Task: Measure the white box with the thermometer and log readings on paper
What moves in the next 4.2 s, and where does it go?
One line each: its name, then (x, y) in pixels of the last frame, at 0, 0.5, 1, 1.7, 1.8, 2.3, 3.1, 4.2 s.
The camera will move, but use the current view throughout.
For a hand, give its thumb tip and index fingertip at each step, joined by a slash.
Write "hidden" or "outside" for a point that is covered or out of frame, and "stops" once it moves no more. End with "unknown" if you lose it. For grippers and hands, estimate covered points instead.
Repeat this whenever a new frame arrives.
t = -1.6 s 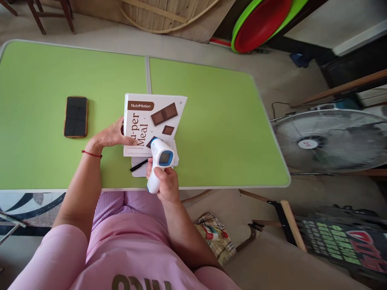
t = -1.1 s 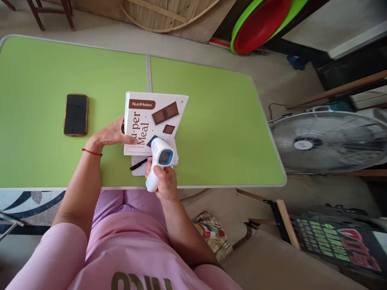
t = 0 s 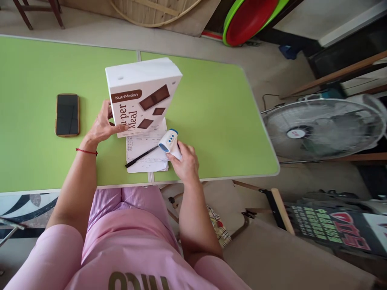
white Super Meal box: (142, 96) (148, 106) stops
white and blue infrared thermometer: (171, 144) (177, 150) stops
black pen: (141, 156) (140, 158) (166, 161) (157, 159) (156, 159) (155, 159) (157, 158) (160, 159)
left hand: (131, 129)/(123, 104) (131, 134)/(123, 102) (133, 147)/(119, 110) stops
right hand: (167, 151)/(173, 142) (150, 153)/(141, 147) (146, 153)/(148, 154) (135, 155)/(136, 157) (135, 155)/(136, 157) (135, 156)/(136, 157) (136, 155)/(138, 157) (139, 154)/(141, 157)

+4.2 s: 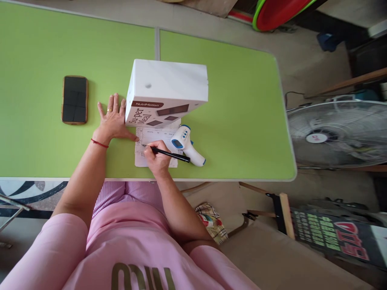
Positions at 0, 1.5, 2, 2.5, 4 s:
white Super Meal box: (166, 93) (166, 93) (164, 96) (163, 100) (161, 107)
white and blue infrared thermometer: (187, 145) (187, 145) (187, 145) (187, 145) (164, 150)
black pen: (167, 153) (169, 153) (157, 158) stops
right hand: (145, 146)/(147, 150) (146, 145)/(146, 147) (164, 149)/(153, 140) (152, 151)/(152, 141) (152, 154)/(145, 149)

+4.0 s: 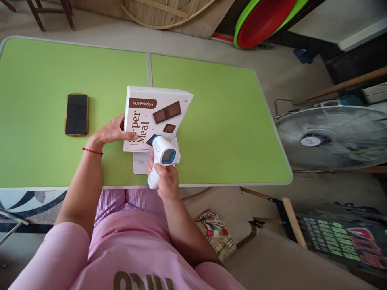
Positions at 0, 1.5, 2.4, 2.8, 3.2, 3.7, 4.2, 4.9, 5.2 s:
white Super Meal box: (155, 118) (155, 118) (157, 106) (158, 104) (161, 109) stops
white and blue infrared thermometer: (161, 158) (157, 159) (180, 150) (177, 150) (183, 156) stops
black pen: (155, 165) (155, 165) (155, 165) (155, 165) (159, 168) (163, 167) stops
left hand: (138, 141)/(137, 128) (139, 140)/(137, 127) (138, 131)/(133, 114) (139, 133)/(133, 108) (138, 144)/(128, 109) (140, 147)/(130, 111) stops
right hand: (151, 162)/(144, 158) (147, 163)/(144, 159) (173, 155)/(181, 146) (165, 157)/(170, 151) (157, 162)/(152, 153) (149, 155)/(143, 155) (142, 157)/(144, 160) stops

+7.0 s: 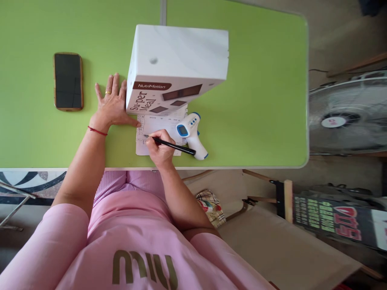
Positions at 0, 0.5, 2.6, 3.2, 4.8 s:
white Super Meal box: (175, 69) (175, 69) (174, 69) (165, 79) (160, 89)
white and blue infrared thermometer: (192, 135) (192, 135) (192, 135) (196, 126) (166, 138)
black pen: (171, 145) (169, 145) (152, 140) (146, 142) (146, 142)
left hand: (144, 125)/(136, 77) (145, 124)/(135, 78) (146, 111)/(139, 75) (147, 104)/(140, 90) (140, 116)/(139, 98)
right hand: (147, 136)/(149, 140) (146, 137)/(147, 139) (163, 137)/(161, 122) (183, 133)/(192, 130) (154, 141)/(149, 139)

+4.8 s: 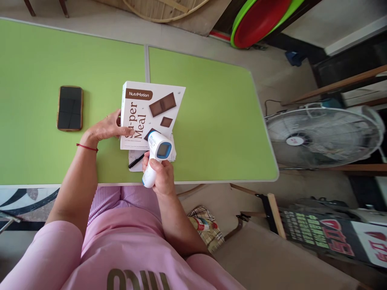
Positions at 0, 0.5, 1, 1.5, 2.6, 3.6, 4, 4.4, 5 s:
white Super Meal box: (150, 115) (149, 115) (153, 112) hidden (160, 98) stops
white and blue infrared thermometer: (157, 155) (155, 155) (175, 150) (173, 145) (179, 150) stops
black pen: (137, 160) (137, 160) (137, 160) (137, 160) (159, 159) stops
left hand: (134, 136)/(133, 121) (136, 134)/(132, 121) (135, 130)/(129, 113) unknown
right hand: (147, 158)/(143, 156) (145, 159)/(142, 161) (162, 155)/(160, 152) (170, 153)/(176, 142) (140, 152)/(141, 154) stops

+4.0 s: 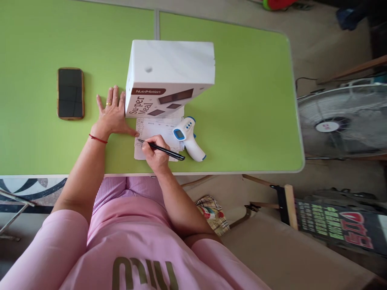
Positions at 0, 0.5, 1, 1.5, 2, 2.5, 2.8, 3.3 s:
right hand: (143, 141)/(146, 145) (143, 142)/(147, 146) (144, 141)/(146, 145) (145, 141)/(148, 145) (147, 141)/(149, 146) (145, 141)/(147, 145) (150, 140)/(149, 143) (163, 143)/(157, 130)

